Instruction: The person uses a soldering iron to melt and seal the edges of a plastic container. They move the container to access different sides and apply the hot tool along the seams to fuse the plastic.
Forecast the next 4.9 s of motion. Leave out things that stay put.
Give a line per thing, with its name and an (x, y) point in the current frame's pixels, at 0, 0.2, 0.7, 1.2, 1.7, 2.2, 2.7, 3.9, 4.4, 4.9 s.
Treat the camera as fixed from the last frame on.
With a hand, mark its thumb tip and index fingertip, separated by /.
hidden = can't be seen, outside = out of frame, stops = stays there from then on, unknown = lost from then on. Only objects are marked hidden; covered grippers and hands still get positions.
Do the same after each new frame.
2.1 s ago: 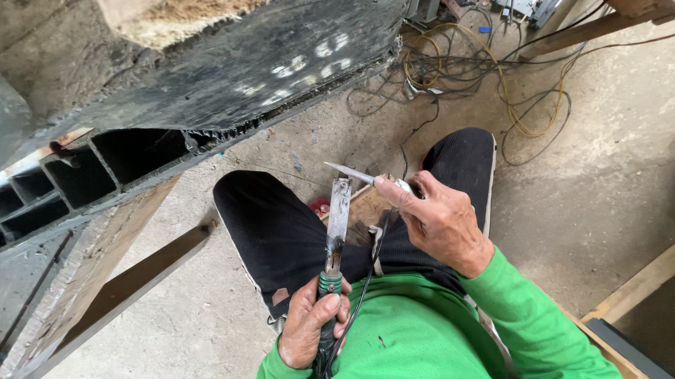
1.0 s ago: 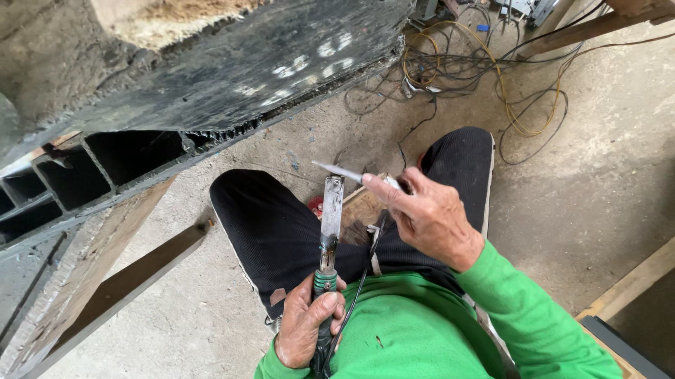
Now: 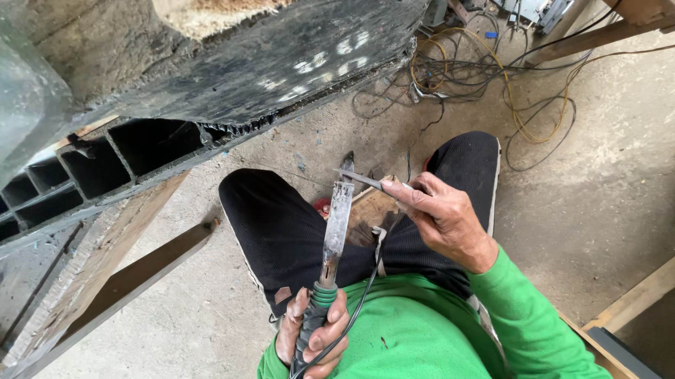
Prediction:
soldering iron with green handle: (330, 265) (332, 267) (335, 264) (336, 267) (339, 265) (338, 263) (340, 268) (341, 274) (342, 267) (342, 273)
small knife with pale green handle: (386, 186) (414, 166) (422, 162) (419, 178) (409, 180) (407, 178) (390, 199) (432, 154) (405, 168) (395, 188)
left hand: (302, 286)/(329, 314) (302, 288)/(327, 320) (306, 289)/(324, 322) (308, 286)/(323, 318) (313, 286)/(334, 316) (312, 284)/(336, 313) (316, 287)/(342, 313) stops
right hand: (403, 205)/(387, 181) (425, 179)/(406, 164) (433, 179)/(414, 163) (430, 194)/(410, 175) (420, 196)/(397, 178) (413, 196)/(397, 174) (406, 215)/(385, 190) (438, 172)/(426, 148) (425, 190)/(408, 164) (413, 205)/(392, 181)

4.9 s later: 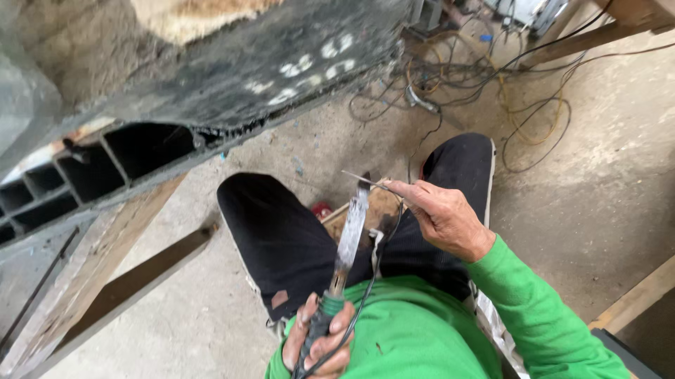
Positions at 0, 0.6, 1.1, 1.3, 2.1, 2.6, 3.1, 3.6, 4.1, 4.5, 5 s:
soldering iron with green handle: (340, 274) (338, 269) (338, 271) (338, 270) (337, 272) (337, 272) (335, 272) (340, 269) (338, 275) (341, 277) (326, 235)
small knife with pale green handle: (392, 188) (410, 171) (397, 190) (417, 153) (400, 191) (391, 200) (398, 186) (392, 183) (421, 179) (446, 175) (478, 170)
left hand: (312, 294)/(331, 325) (310, 292)/(322, 324) (310, 291)/(323, 325) (310, 294)/(322, 327) (311, 290)/(326, 322) (310, 290)/(327, 321) (310, 292)/(326, 322) (314, 293)/(329, 323) (310, 292)/(324, 325) (312, 299)/(322, 336) (327, 278)/(325, 275)
right hand: (411, 205)/(389, 181) (437, 187)/(413, 165) (428, 201)/(402, 180) (443, 166)/(423, 144) (419, 207)/(398, 184) (416, 213)/(392, 187) (422, 200)/(398, 179) (418, 203)/(394, 181) (436, 175)/(421, 157) (438, 171)/(421, 160) (489, 173)/(472, 159)

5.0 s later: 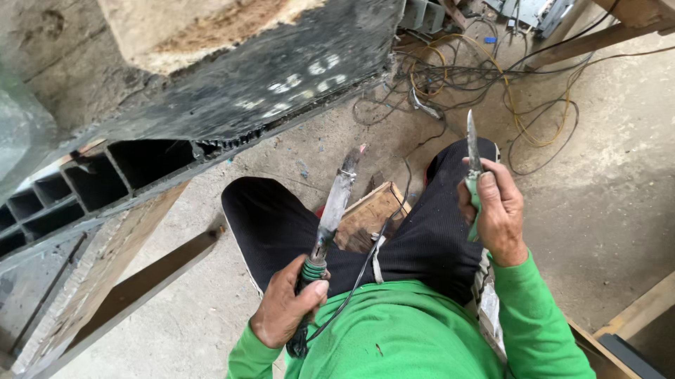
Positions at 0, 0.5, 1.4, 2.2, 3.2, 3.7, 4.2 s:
soldering iron with green handle: (324, 240) (335, 245) (328, 250) (320, 240) (326, 259) (352, 204) (375, 162)
small knife with pale green handle: (474, 174) (428, 208) (407, 217) (400, 203) (477, 175) (484, 106) outside
left hand: (324, 283)/(323, 280) (339, 276)/(327, 267) (324, 276)/(314, 259) (305, 280)/(288, 245) (312, 298)/(311, 279) (354, 233)/(347, 209) (381, 200)/(375, 183)
right hand: (484, 177)/(467, 163) (430, 221)/(425, 199) (414, 228)/(407, 208) (423, 227)/(401, 193) (485, 173)/(474, 151) (507, 75)/(499, 72) unknown

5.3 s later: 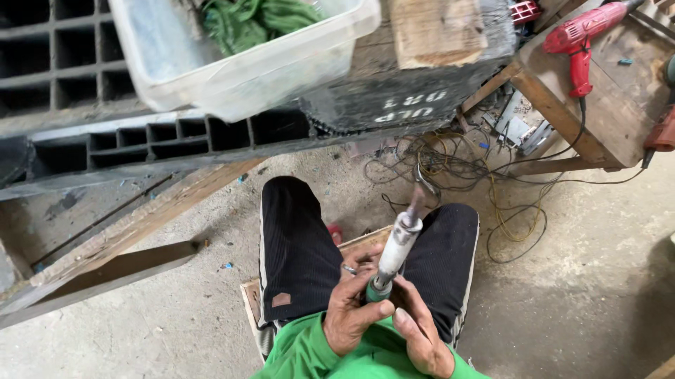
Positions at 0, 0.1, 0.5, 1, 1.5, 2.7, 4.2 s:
soldering iron with green handle: (390, 263) (392, 258) (420, 227) (428, 211) (428, 209) (430, 206) (444, 199)
left hand: (394, 308)/(393, 272) (401, 308)/(403, 270) (418, 264)/(433, 243) (433, 246)/(448, 238) (428, 238)/(439, 229) (340, 132)/(301, 115) (336, 137)/(321, 119)
right hand: (400, 313)/(391, 280) (409, 307)/(399, 274) (430, 273)/(437, 248) (447, 255)/(455, 231) (451, 249)/(459, 225) (449, 241)/(454, 214) (464, 241)/(478, 206)

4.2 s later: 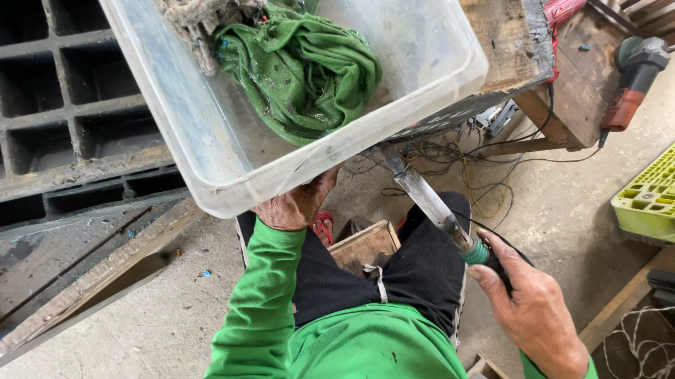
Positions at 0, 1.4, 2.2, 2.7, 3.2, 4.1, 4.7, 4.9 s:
left hand: (338, 164)/(321, 146) (348, 165)/(337, 146) (341, 175)/(340, 159) (341, 182)/(328, 162) (460, 267)/(475, 256) (486, 266)/(500, 249) (490, 262)/(499, 259) (487, 262)/(508, 250)
right hand: (474, 267)/(484, 229) (469, 261)/(476, 223) (458, 266)/(471, 227) (460, 266)/(470, 229) (470, 262)/(478, 223) (493, 274)/(500, 235) (497, 275)/(502, 234) (497, 273)/(504, 230)

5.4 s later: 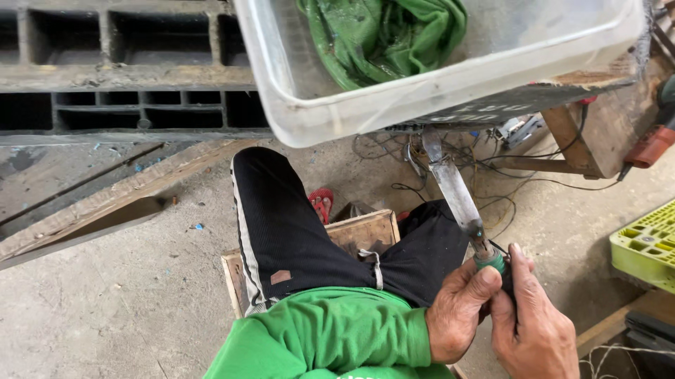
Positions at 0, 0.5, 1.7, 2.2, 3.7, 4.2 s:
soldering iron with green handle: (471, 223) (476, 224) (470, 229) (471, 227) (472, 229) (480, 250)

